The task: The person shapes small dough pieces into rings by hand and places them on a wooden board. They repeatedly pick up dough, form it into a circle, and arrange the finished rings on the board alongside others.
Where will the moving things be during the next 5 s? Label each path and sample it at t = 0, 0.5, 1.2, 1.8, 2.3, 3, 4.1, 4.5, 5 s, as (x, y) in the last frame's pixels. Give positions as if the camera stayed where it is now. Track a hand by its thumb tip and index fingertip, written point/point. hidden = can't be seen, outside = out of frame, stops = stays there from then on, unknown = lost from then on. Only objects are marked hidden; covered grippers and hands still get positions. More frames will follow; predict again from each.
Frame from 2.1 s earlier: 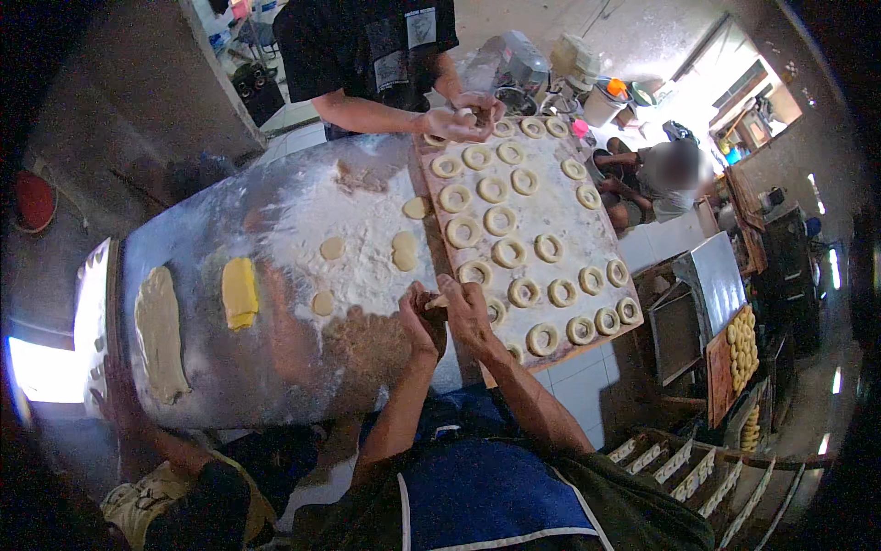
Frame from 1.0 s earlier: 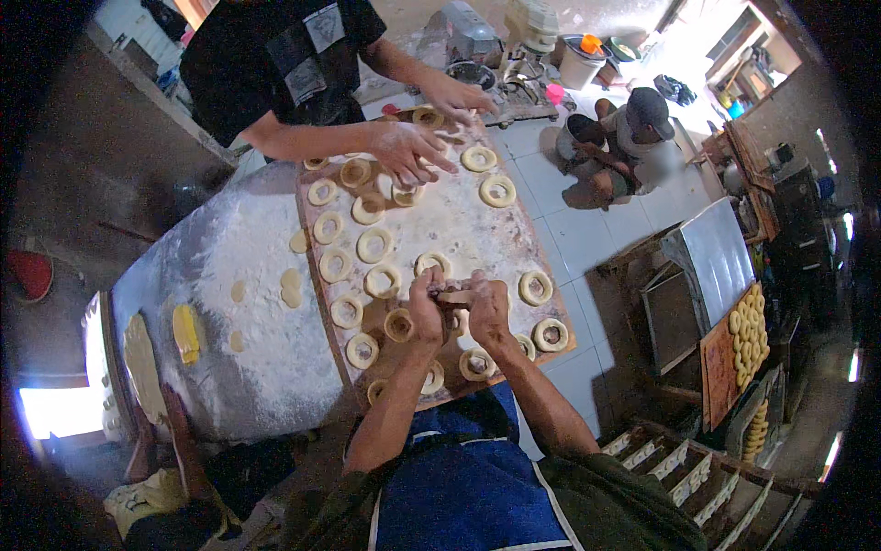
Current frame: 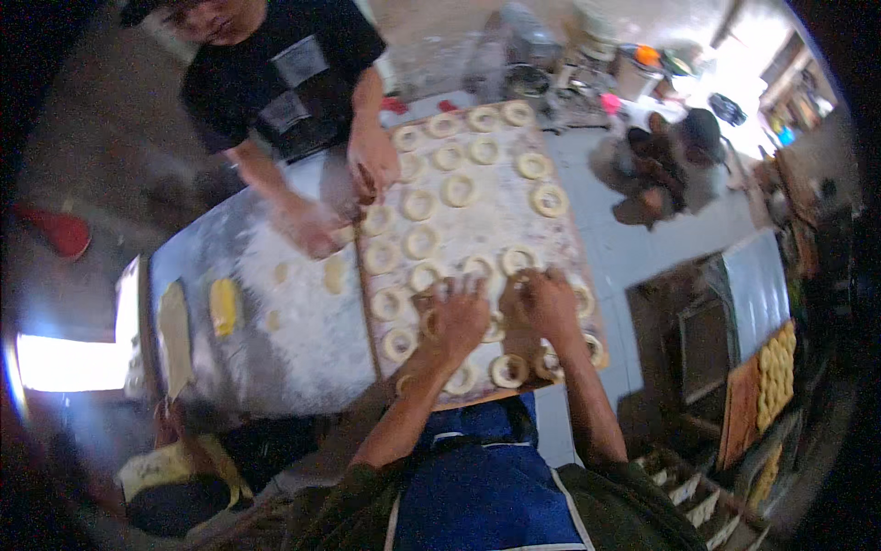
dough ring: (333, 281) (333, 282) (311, 331) (365, 314) (452, 297) (562, 256) stops
dough ring: (333, 267) (333, 267) (333, 267) (333, 267) (333, 267) (333, 267) (336, 282) (307, 333) (309, 348)
left hand: (481, 303)/(476, 279) (346, 285)/(334, 284) (306, 331)/(310, 317) (343, 311)/(354, 306) (427, 282)/(444, 299) (550, 231)/(540, 225) (344, 280)/(337, 273) (321, 334)/(328, 323) (326, 341)/(324, 324)
right hand: (522, 296)/(532, 275) (446, 322)/(449, 300) (308, 340)/(308, 309) (366, 297)/(378, 318) (457, 271)/(451, 302) (562, 256)/(566, 261) (439, 331)/(442, 315) (326, 334)/(332, 315) (338, 314)/(340, 313)

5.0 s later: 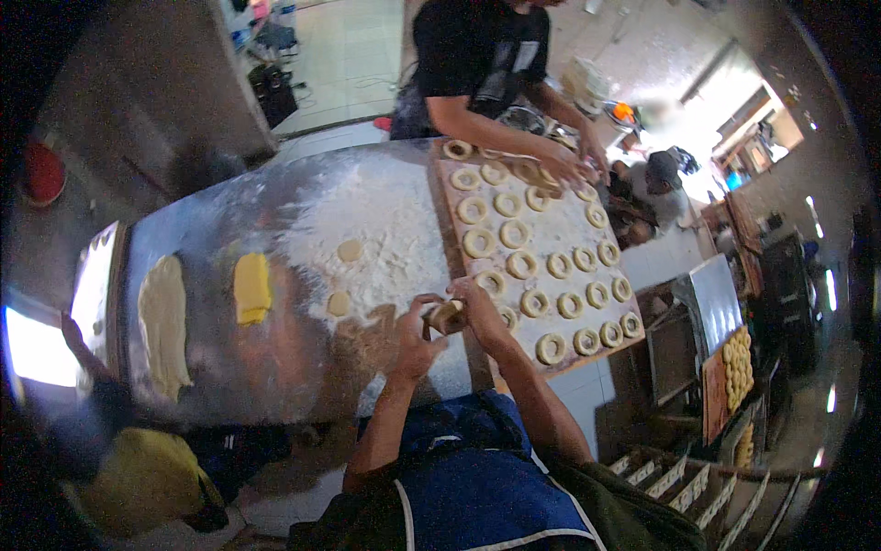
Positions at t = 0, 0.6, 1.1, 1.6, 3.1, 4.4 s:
dough ring: (446, 315) (517, 280) (559, 255) (546, 225) (545, 213) (545, 213)
dough ring: (339, 303) (339, 303) (339, 303) (339, 303) (412, 319) (540, 245)
left hand: (439, 317)/(433, 300) (494, 269)/(499, 275) (534, 244)/(528, 243) (534, 225)/(526, 219) (410, 326)/(401, 304) (525, 228)/(521, 226)
right hand: (457, 287)/(448, 291) (523, 262)/(510, 292) (557, 239)/(555, 266) (556, 240)/(559, 223) (414, 299)/(402, 291) (558, 223)/(550, 252)

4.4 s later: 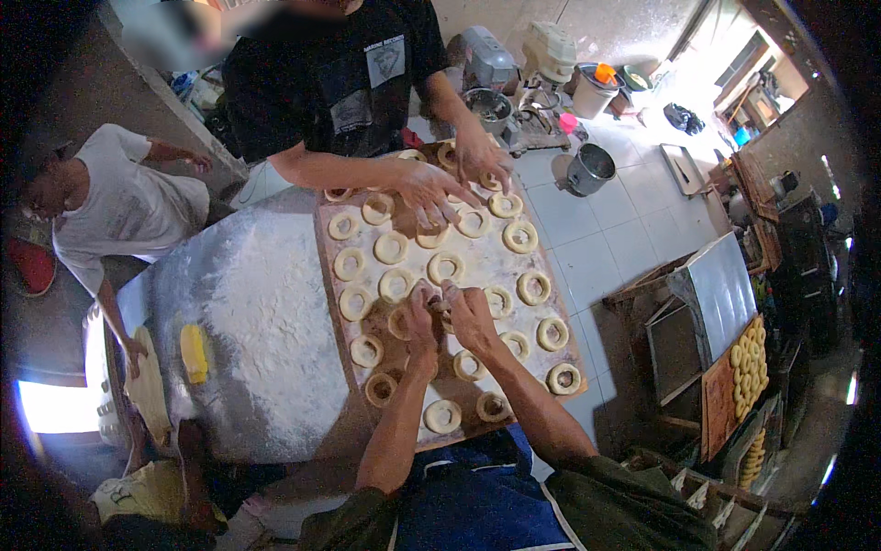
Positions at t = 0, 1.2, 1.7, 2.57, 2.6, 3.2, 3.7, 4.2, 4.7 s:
wooden board of dough rings: (443, 292) (443, 292) (436, 281) (434, 292) (434, 293) (500, 347) (662, 513) outside outside
dough ring: (440, 303) (484, 253) stops
left hand: (420, 286)/(422, 278) (472, 255)/(459, 238) (364, 423)/(355, 416) (348, 445)/(354, 390) (350, 445)/(354, 390) (399, 406)/(411, 351) (590, 446)/(616, 415) (683, 505)/(686, 505) (692, 533)/(686, 546)
right hand: (452, 280)/(451, 313) (579, 335)/(583, 332) (567, 340)/(567, 346) (598, 313)/(562, 321) (597, 313)/(560, 321) (561, 485)/(579, 457) outside outside outside

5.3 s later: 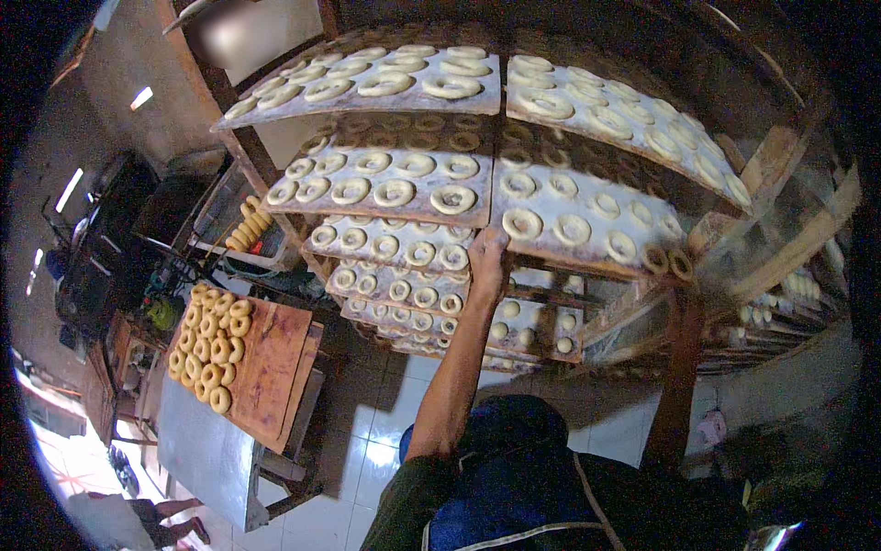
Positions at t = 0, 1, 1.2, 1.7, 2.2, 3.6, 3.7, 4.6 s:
left hand: (499, 238)/(503, 232) outside outside outside outside outside outside outside
right hand: (679, 292)/(687, 279) (521, 541)/(515, 550) outside outside outside outside outside outside

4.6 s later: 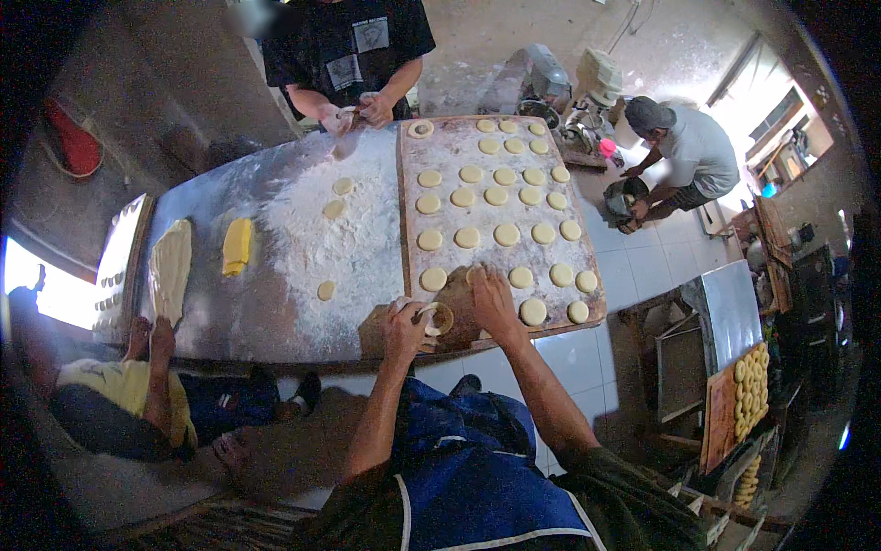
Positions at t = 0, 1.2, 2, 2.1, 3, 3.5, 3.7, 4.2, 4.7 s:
dough piece: (475, 275) (360, 259) (431, 272) (433, 281) (431, 266) stops
dough piece: (429, 240) (429, 240) (429, 240) (429, 240) (429, 240) (429, 240) (427, 234) (321, 252) (333, 254)
dough piece: (468, 237) (468, 237) (468, 237) (468, 237) (468, 237) (466, 230) (473, 230) (362, 240) (373, 256)
left hand: (430, 314)/(421, 306) (355, 260)/(354, 253) (415, 262)/(416, 262) (410, 260)/(421, 263) (407, 257)/(396, 256) (428, 250)/(416, 237) (434, 239)/(428, 225) (336, 253)/(326, 247) (369, 256)/(370, 248)
right hand: (473, 293)/(476, 274) (366, 261)/(376, 247) (436, 246)/(434, 281) (446, 247)/(438, 281) (430, 273)/(442, 264) (466, 242)/(464, 224) (463, 238)/(472, 231) (361, 240)/(372, 231) (374, 264)/(383, 243)

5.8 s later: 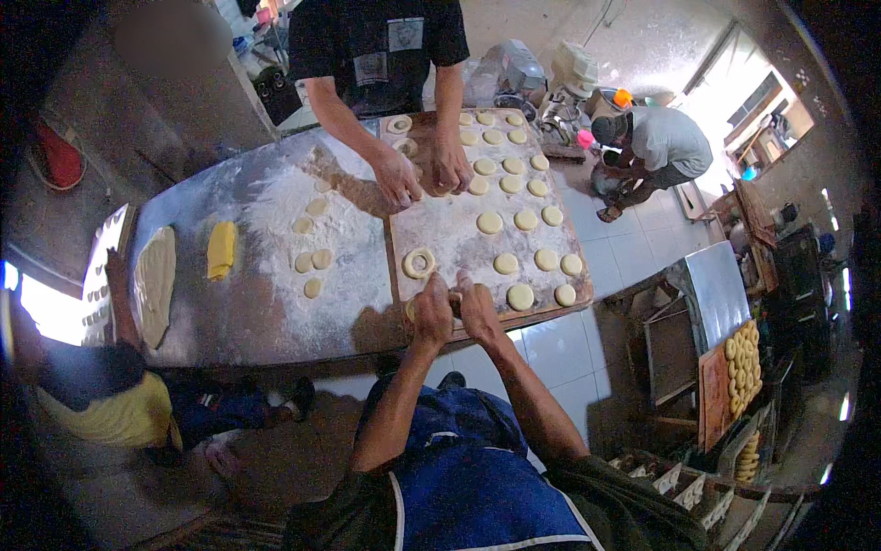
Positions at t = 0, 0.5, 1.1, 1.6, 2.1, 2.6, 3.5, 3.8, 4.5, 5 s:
dough piece: (453, 300) (480, 301) (474, 302) stops
dough piece: (520, 296) (520, 296) (521, 295) (362, 286) (363, 279) (392, 279) (451, 273) (463, 275) (461, 260) (464, 264)
dough piece: (505, 263) (505, 263) (509, 268) (335, 270) (323, 273) stops
left hand: (434, 277)/(444, 289) (452, 283)/(444, 282) (508, 271)/(503, 261) (343, 269)/(333, 259) (363, 285)/(366, 283) (389, 288)/(386, 265) (428, 256)/(442, 271) (444, 259)/(453, 276) (432, 257)/(425, 246) (463, 254)/(459, 234)
right hand: (463, 269)/(454, 305) (477, 306)/(486, 305) (513, 303)/(523, 295) (373, 286)/(378, 283) (371, 288)/(382, 262) (408, 257)/(404, 266) (459, 250)/(457, 283) (472, 252)/(468, 286) (472, 273)/(484, 248) (541, 269)/(545, 250)

